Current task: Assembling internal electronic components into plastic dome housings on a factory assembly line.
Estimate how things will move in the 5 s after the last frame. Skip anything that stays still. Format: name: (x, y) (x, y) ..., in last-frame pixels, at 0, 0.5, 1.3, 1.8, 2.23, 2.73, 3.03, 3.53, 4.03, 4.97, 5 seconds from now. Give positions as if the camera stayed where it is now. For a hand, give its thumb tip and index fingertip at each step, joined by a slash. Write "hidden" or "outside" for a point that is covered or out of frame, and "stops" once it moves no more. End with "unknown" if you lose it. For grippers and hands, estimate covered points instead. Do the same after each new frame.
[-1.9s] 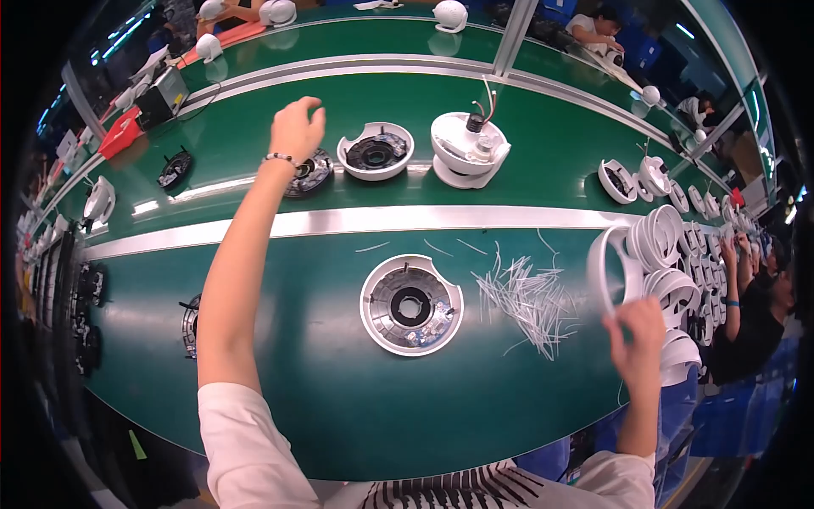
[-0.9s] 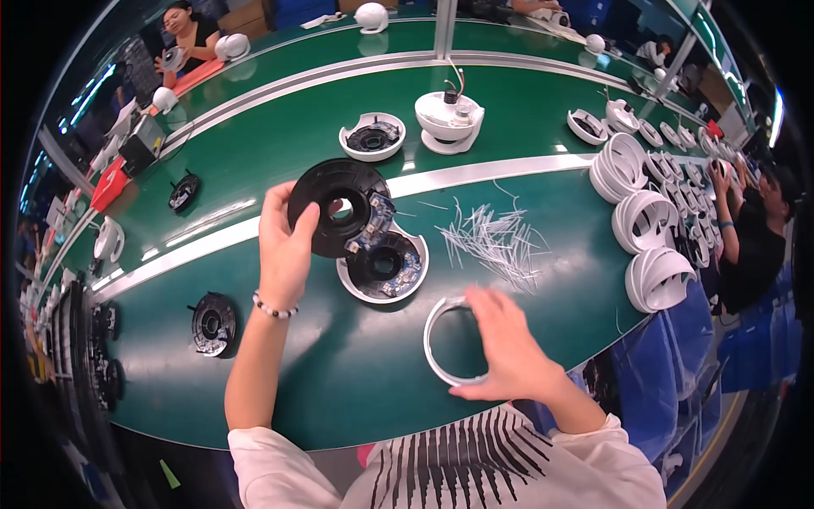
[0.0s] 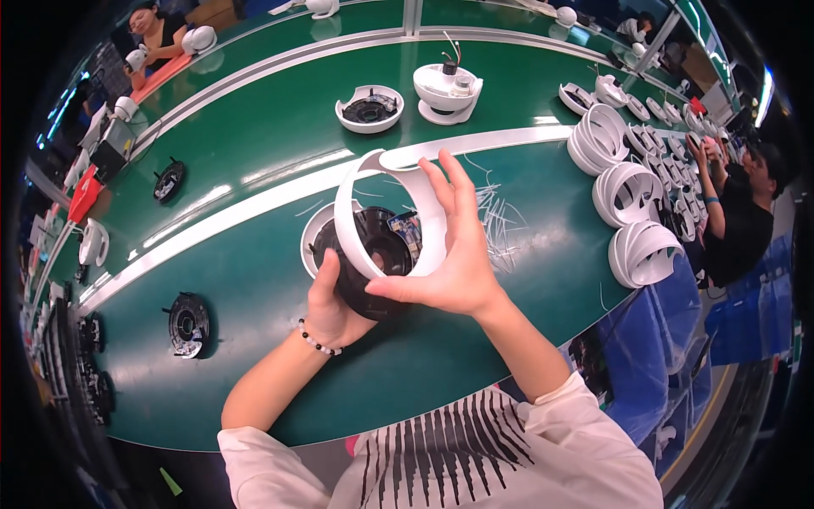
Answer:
white plastic housing ring: (389, 219) (371, 249) (352, 255) (353, 235) (286, 116) (454, 84) stops
black disc with circuit board: (366, 261) (362, 254) (357, 254) (364, 235) (286, 117) (454, 84) stops
white plastic housing ring: hidden hidden hidden hidden (642, 225) (661, 276) (620, 305) (472, 379) (439, 352) (376, 274) (376, 276)
black disc with circuit board: (169, 179) (169, 179) (169, 179) (169, 179) (169, 179) (169, 179) (169, 175) (128, 201) (284, 262) (384, 283) (383, 285)
left hand: (305, 238)/(383, 217) (309, 231)/(359, 208) (322, 247)/(359, 205) (340, 207)/(373, 187) (238, 110)/(261, 105) (256, 113)/(254, 119) (233, 155)/(217, 153) (235, 143)/(232, 129) (301, 267)/(277, 223) (312, 240)/(373, 223) (308, 239)/(373, 223)
right hand: (375, 287)/(447, 153) (364, 321)/(417, 182) (351, 316)/(385, 200) (368, 299)/(413, 174) (636, 210)/(642, 218) (673, 262)/(675, 273) unknown

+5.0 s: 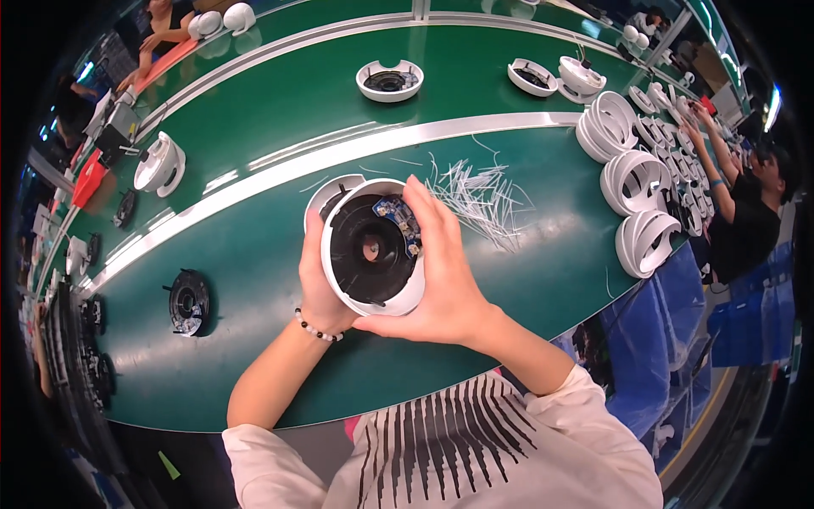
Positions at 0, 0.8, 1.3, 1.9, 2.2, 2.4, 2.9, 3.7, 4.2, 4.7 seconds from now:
white housing with black insert: (331, 201) (331, 201) (331, 201) (529, 62) (524, 70) (612, 73) stops
white plastic housing ring: (373, 247) (330, 132) (312, 105) (344, 87) stops
black disc with circuit board: (373, 247) (335, 131) (312, 102) (344, 87) stops
white plastic housing ring: hidden hidden hidden hidden hidden hidden (650, 261) (633, 235) (459, 290) (403, 315)
black disc with circuit board: (189, 303) (189, 303) (189, 303) (189, 303) (189, 303) (189, 303) (189, 303) (189, 303) (189, 303) (262, 301)
left hand: (304, 208)/(370, 193) (285, 118)/(319, 112) (269, 103)/(255, 113) (313, 388)/(282, 350) (311, 401)/(277, 362) (317, 387)/(293, 344) outside (313, 357)/(318, 376) (203, 308)/(178, 291) (246, 296)/(240, 286)
right hand: (368, 319)/(416, 183) (453, 279)/(508, 177) (365, 284)/(338, 260) (519, 83)/(513, 72) (519, 93)/(515, 75) (522, 73)/(512, 39) (664, 56)/(648, 12) (642, 211)/(647, 228) (475, 342)/(476, 339) (421, 362)/(382, 290)

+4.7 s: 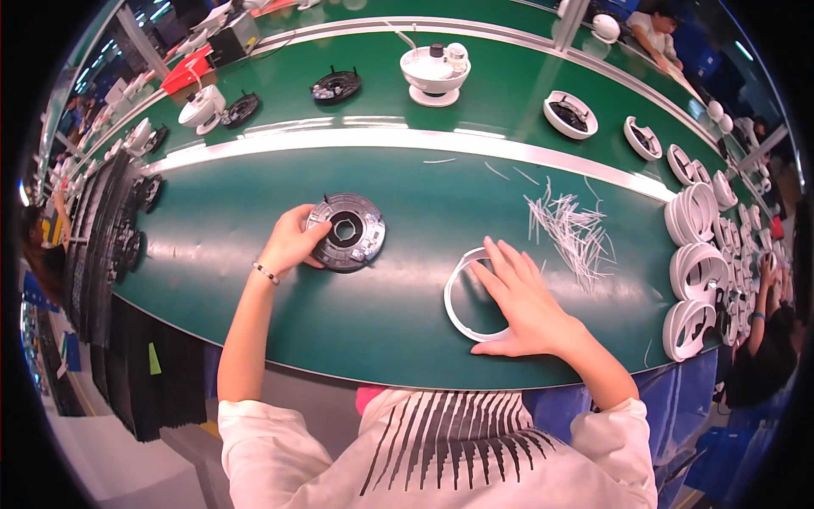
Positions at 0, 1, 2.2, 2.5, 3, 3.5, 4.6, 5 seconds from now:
white plastic housing ring: (485, 294) (461, 236) (453, 201) (532, 135) (631, 134) stops
black disc with circuit board: (345, 232) (450, 240) (452, 201) (534, 132) (631, 134) stops
white plastic housing ring: (691, 331) (691, 331) (691, 331) (691, 331) (691, 331) (685, 322) (547, 288) (493, 202)
black disc with circuit board: (336, 87) (336, 87) (336, 87) (336, 87) (336, 87) (336, 87) (459, 179) (484, 193)
left hand: (329, 220)/(323, 210) (453, 185)/(493, 193) (487, 145)/(512, 158) (554, 99)/(551, 100) (544, 105)/(540, 104) (425, 70)/(420, 56) (456, 201)/(445, 156) (448, 179)/(494, 185)
right hand: (481, 344)/(478, 263) (467, 263)/(524, 184) (483, 243)/(552, 169) (603, 256)/(665, 216) (691, 317)/(708, 314) (691, 311)/(689, 316) (513, 309)/(581, 220) (475, 251)/(542, 157)

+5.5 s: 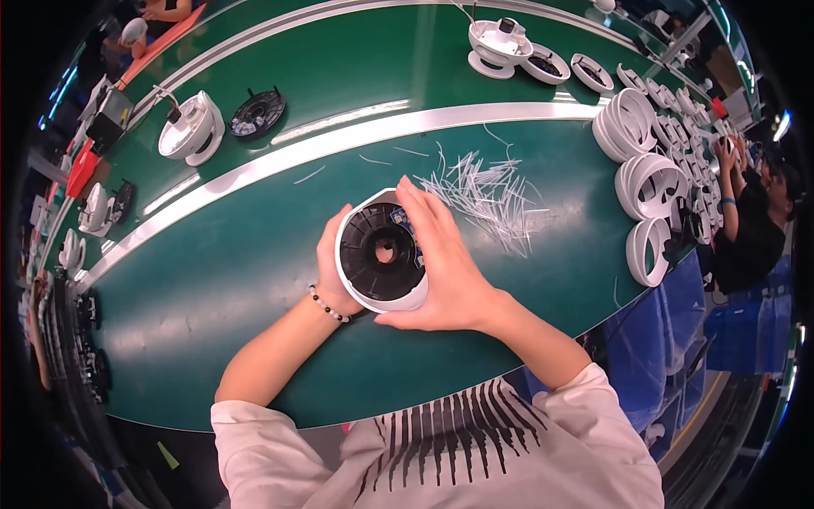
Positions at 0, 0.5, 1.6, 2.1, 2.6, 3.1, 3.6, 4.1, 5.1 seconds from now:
white plastic housing ring: (383, 251) (399, 212) (533, 71) (539, 31) stops
black disc with circuit board: (383, 251) (401, 211) (532, 72) (539, 31) stops
white plastic housing ring: (649, 252) (649, 252) (649, 252) (665, 264) (465, 307) (414, 302) (490, 186) (437, 171) (464, 189)
black disc with circuit board: (257, 115) (257, 115) (257, 115) (257, 115) (413, 60) (410, 84) (433, 94) (450, 150) (396, 209)
left hand: (342, 203)/(393, 202) (345, 211)/(396, 173) (438, 61)/(454, 59) (456, 41)/(439, 31) (391, 67)/(383, 47) (377, 94)/(369, 78) (405, 115)/(388, 96) (390, 108)/(450, 118) (423, 160)/(462, 138)
right hand: (388, 312)/(407, 185) (369, 297)/(438, 168) (542, 190)/(593, 117) (669, 273)/(672, 271) (538, 339)/(538, 327) (419, 356)/(409, 249) (462, 239)/(550, 137) (433, 228)/(509, 99) (426, 256)/(494, 131)

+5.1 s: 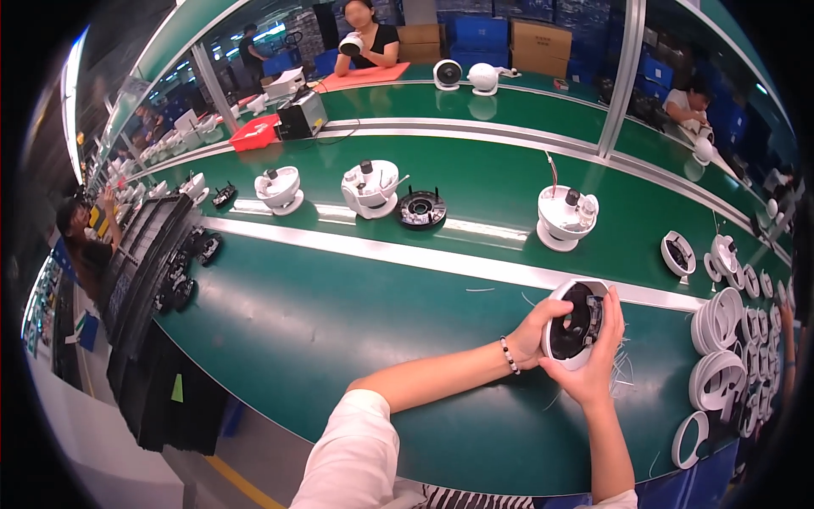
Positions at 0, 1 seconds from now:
white plastic housing ring: (576, 324) (646, 248)
black disc with circuit board: (575, 322) (643, 243)
left hand: (569, 299)/(592, 293) (460, 210)/(464, 190)
right hand: (543, 357)/(611, 296) (650, 280)/(650, 247)

